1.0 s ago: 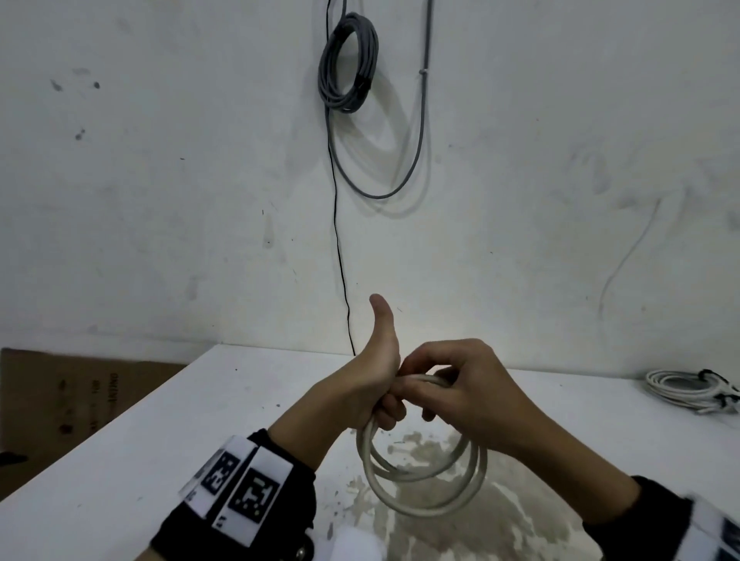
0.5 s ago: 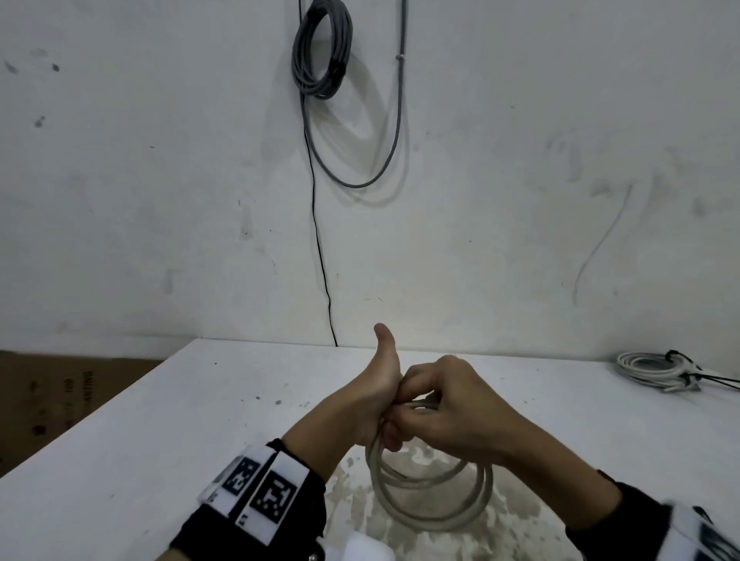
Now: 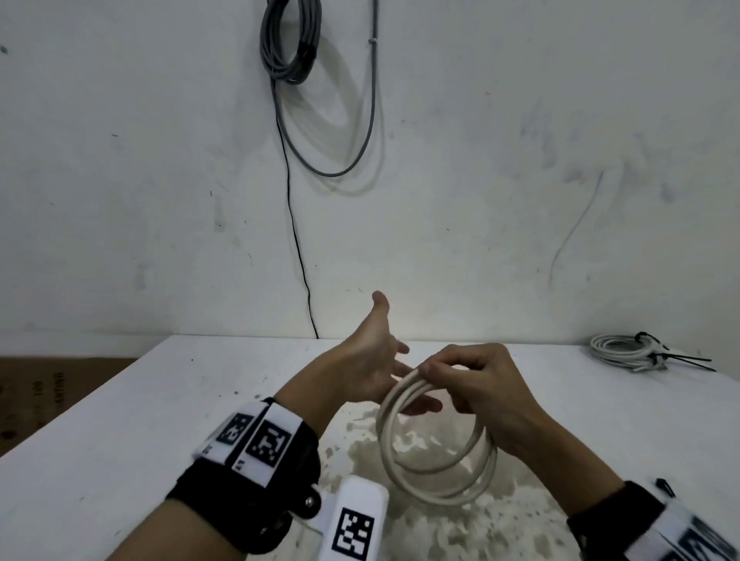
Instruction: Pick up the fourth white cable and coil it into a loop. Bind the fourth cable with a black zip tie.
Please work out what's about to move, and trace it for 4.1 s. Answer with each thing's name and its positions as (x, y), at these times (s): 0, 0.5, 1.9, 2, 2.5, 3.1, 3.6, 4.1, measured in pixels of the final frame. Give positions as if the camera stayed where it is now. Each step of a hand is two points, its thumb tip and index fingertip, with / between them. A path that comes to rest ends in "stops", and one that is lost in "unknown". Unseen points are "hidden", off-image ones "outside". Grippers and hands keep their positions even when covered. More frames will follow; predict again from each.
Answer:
coiled white cable: (437, 437) (427, 404) (501, 474) (510, 488) (531, 511) (498, 466) (486, 458) (484, 449)
black zip tie: (665, 487) (665, 487) (665, 487) (661, 495) (645, 525) (491, 438) (504, 432) (493, 431)
left hand: (387, 292)/(414, 352) (414, 333)/(425, 363) (485, 403)/(501, 404) (494, 417)/(510, 417) (523, 438)/(541, 440) (490, 404)/(505, 403) (479, 397)/(494, 397) (467, 386)/(479, 380)
right hand: (424, 363)/(419, 376) (444, 336)/(430, 313) (511, 411)/(509, 409) (527, 418)/(519, 409) (653, 480)/(669, 490) (514, 395)/(507, 394) (508, 372)/(504, 374) (482, 406)/(477, 373)

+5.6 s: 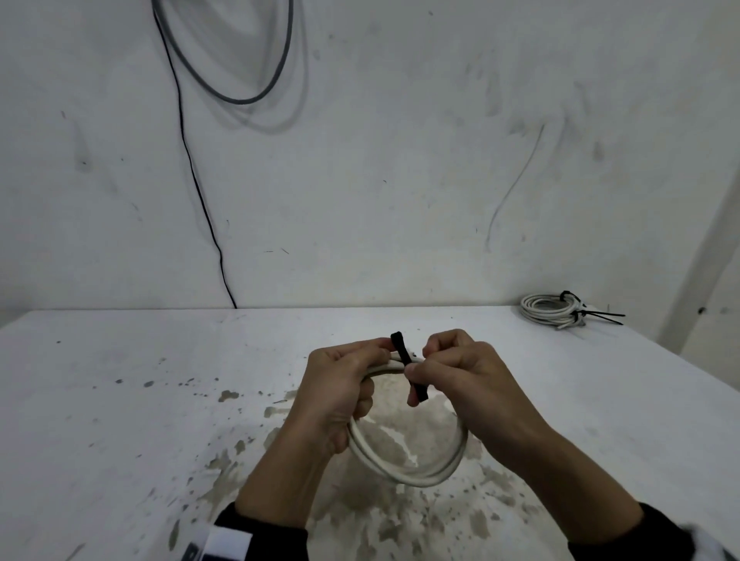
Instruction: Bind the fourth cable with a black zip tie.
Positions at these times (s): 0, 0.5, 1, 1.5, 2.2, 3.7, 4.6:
coiled white cable: (407, 422) (412, 421) (411, 419) (413, 418) (405, 422) (425, 421) (427, 411)
black zip tie: (410, 367) (419, 360) (422, 357) (426, 353) (410, 354) (426, 337) (422, 318)
left hand: (382, 356)/(399, 350) (385, 349)/(407, 338) (391, 346)/(412, 334) (395, 342)/(413, 325) (396, 347)/(411, 331) (395, 347)/(417, 339) (419, 338)/(433, 332)
right hand: (404, 367)/(405, 398) (420, 359)/(429, 390) (419, 343)/(431, 387) (431, 349)/(446, 385) (421, 306)/(413, 336) (422, 323)/(411, 316) (419, 306)/(414, 289)

